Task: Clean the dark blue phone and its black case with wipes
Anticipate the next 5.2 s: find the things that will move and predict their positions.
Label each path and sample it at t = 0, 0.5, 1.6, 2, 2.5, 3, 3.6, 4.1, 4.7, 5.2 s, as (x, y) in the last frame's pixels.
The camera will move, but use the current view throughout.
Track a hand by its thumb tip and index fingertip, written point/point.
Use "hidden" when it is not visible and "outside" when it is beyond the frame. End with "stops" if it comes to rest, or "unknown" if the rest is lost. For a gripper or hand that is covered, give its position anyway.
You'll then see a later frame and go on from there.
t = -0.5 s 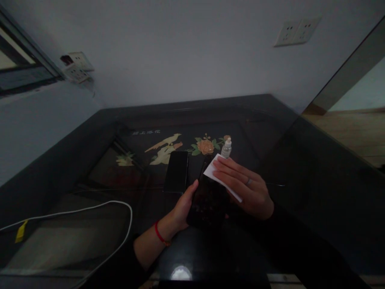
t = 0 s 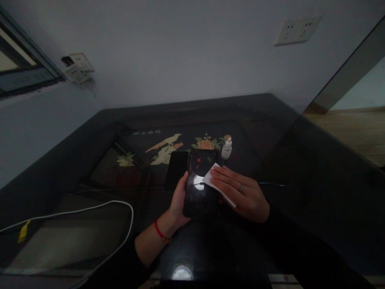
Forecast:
black phone case: (202, 183) (209, 193) (203, 184) (210, 197) (212, 198) (200, 179) (205, 174) (206, 173) stops
white wipe: (218, 183) (212, 177) (221, 175) (212, 179) (223, 173) (218, 184) (230, 171) stops
left hand: (191, 172)/(211, 171) (199, 178)/(216, 181) (193, 172)/(211, 171) (203, 181)/(219, 186) (202, 177)/(224, 182) (189, 170)/(206, 168) (220, 173)/(204, 152) (219, 171)/(205, 156) (181, 174)/(171, 169) (187, 168)/(178, 158)
right hand: (221, 193)/(208, 182) (218, 186)/(204, 175) (224, 186)/(212, 175) (217, 186)/(204, 176) (227, 177)/(215, 167) (223, 184)/(209, 177) (229, 164)/(227, 162) (230, 164)/(228, 162) (226, 167)/(223, 167) (229, 165)/(226, 164)

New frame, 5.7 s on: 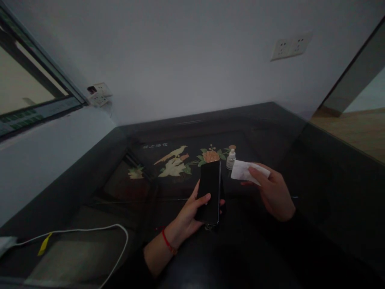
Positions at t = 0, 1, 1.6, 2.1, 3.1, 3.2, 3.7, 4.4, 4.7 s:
dark blue phone: (208, 192) (225, 209) (227, 212) (224, 211) (220, 204) (221, 202) (218, 200) (214, 196) (210, 193)
white wipe: (248, 172) (232, 182) (230, 184) (234, 184) (217, 213) (212, 241) (212, 227) (217, 214) (221, 206)
left hand: (210, 193)/(203, 177) (213, 201)/(215, 181) (213, 199)/(220, 184) (206, 193)/(217, 182) (201, 187)/(214, 179) (200, 186)/(213, 179) (197, 184)/(210, 176) (194, 183)/(206, 172) (191, 182)/(201, 172)
right hand: (247, 166)/(243, 165) (236, 193)/(222, 182) (234, 196)/(219, 186) (236, 193)/(221, 183) (220, 223)/(206, 215) (215, 242)/(201, 236) (216, 233)/(202, 227) (220, 224)/(207, 217) (221, 223)/(209, 215)

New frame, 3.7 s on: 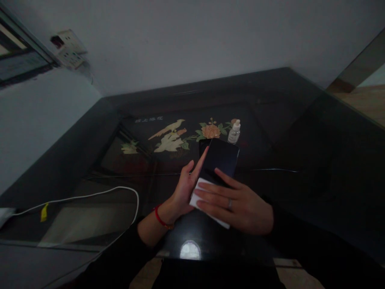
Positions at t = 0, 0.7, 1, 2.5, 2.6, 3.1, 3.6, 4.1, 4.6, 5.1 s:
dark blue phone: (217, 176) (213, 172) (209, 168) (211, 175) (213, 176) (214, 175) (214, 175) (219, 179) (209, 170) (214, 175)
white wipe: (209, 202) (215, 190) (221, 182) (246, 172) (249, 159) (246, 160) (229, 184) (224, 180) (249, 179) (267, 162)
left hand: (195, 159)/(209, 151) (192, 159)/(205, 147) (188, 157)/(200, 147) (191, 163)/(202, 147) (194, 167)/(205, 149) (196, 166)/(204, 149) (195, 163)/(205, 147) (201, 167)/(212, 151) (192, 162)/(198, 147) (194, 166)/(204, 147)
right hand: (214, 207)/(199, 202) (219, 199)/(205, 192) (220, 198)/(207, 191) (243, 185)/(230, 175) (249, 172)/(236, 158) (246, 175)/(230, 162) (232, 193)/(216, 183) (227, 193)/(211, 183) (252, 184)/(234, 175) (263, 167)/(254, 155)

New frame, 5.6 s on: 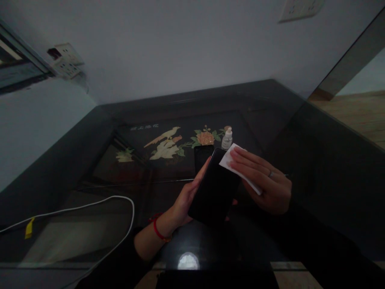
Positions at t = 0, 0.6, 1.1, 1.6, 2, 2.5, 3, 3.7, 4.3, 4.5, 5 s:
dark blue phone: (216, 186) (218, 187) (217, 187) (215, 188) (216, 183) (212, 180) (210, 178) (202, 174) (200, 175) (206, 182) (208, 181)
white wipe: (239, 166) (220, 179) (229, 166) (226, 166) (215, 182) (210, 199) (208, 212) (225, 171) (228, 171) (244, 153) (243, 159)
left hand: (200, 177)/(211, 158) (203, 176)/(213, 160) (203, 175)/(213, 162) (198, 171)/(212, 161) (196, 170)/(210, 160) (193, 167)/(207, 157) (192, 166)/(205, 156) (186, 162)/(197, 153) (186, 161)/(198, 154) (191, 164)/(204, 157) (196, 167)/(208, 161)
right hand: (239, 179)/(225, 167) (228, 185)/(217, 173) (228, 179)/(215, 167) (226, 177)/(213, 167) (222, 193)/(206, 187) (217, 210)/(202, 203) (214, 217)/(200, 211) (226, 181)/(214, 172) (229, 182)/(215, 173) (245, 155)/(232, 144) (238, 159)/(227, 153)

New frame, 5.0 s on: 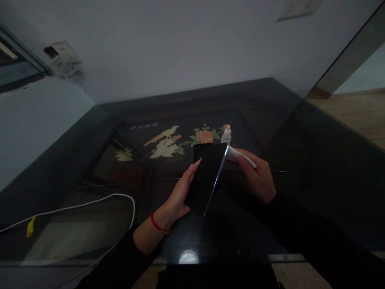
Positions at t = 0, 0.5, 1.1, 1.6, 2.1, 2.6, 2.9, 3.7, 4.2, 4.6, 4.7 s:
dark blue phone: (207, 178) (198, 181) (214, 190) (215, 190) (212, 189) (208, 184) (215, 192) (218, 190) (213, 185) (212, 183) (215, 186)
white wipe: (241, 156) (232, 162) (231, 160) (224, 165) (213, 183) (240, 156) (230, 162) (216, 178) (212, 186) (210, 190) (211, 186)
left hand: (196, 165)/(207, 159) (194, 164)/(216, 171) (205, 174)/(215, 162) (206, 174)/(215, 164) (191, 168)/(207, 162) (187, 164)/(200, 155) (195, 168)/(208, 160) (191, 169)/(211, 163) (186, 166)/(203, 156) (185, 164)/(202, 155) (189, 167)/(205, 158)
right hand: (236, 156)/(226, 151) (230, 163)/(218, 153) (232, 163)/(220, 150) (225, 176)/(211, 164) (217, 191)/(204, 183) (239, 164)/(227, 153) (232, 168)/(219, 159) (219, 188)/(206, 175) (213, 199)/(200, 188) (213, 201)/(198, 191) (215, 194)/(201, 182)

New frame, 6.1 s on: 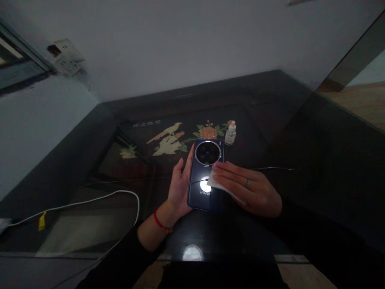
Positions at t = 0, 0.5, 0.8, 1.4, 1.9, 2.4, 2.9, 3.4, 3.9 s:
dark blue phone: (206, 175) (206, 177) (206, 174) (204, 173) (209, 181) (209, 180) (222, 192) (217, 186) (220, 187)
white wipe: (225, 183) (229, 176) (225, 192) (221, 216) (239, 171) (242, 165) (236, 164) (247, 161) (219, 182)
left hand: (184, 157)/(195, 147) (186, 158)/(196, 147) (185, 157)/(197, 148) (185, 156)/(197, 148) (191, 159)/(201, 148) (192, 159)/(201, 148) (207, 171)/(218, 156) (202, 166)/(212, 152) (197, 164)/(214, 156)
right hand: (224, 192)/(211, 185) (231, 183)/(219, 174) (229, 201)/(215, 194) (227, 223)/(214, 217) (241, 174)/(228, 162) (245, 171)/(230, 160) (241, 171)/(224, 161) (248, 165)/(231, 154) (223, 194)/(207, 185)

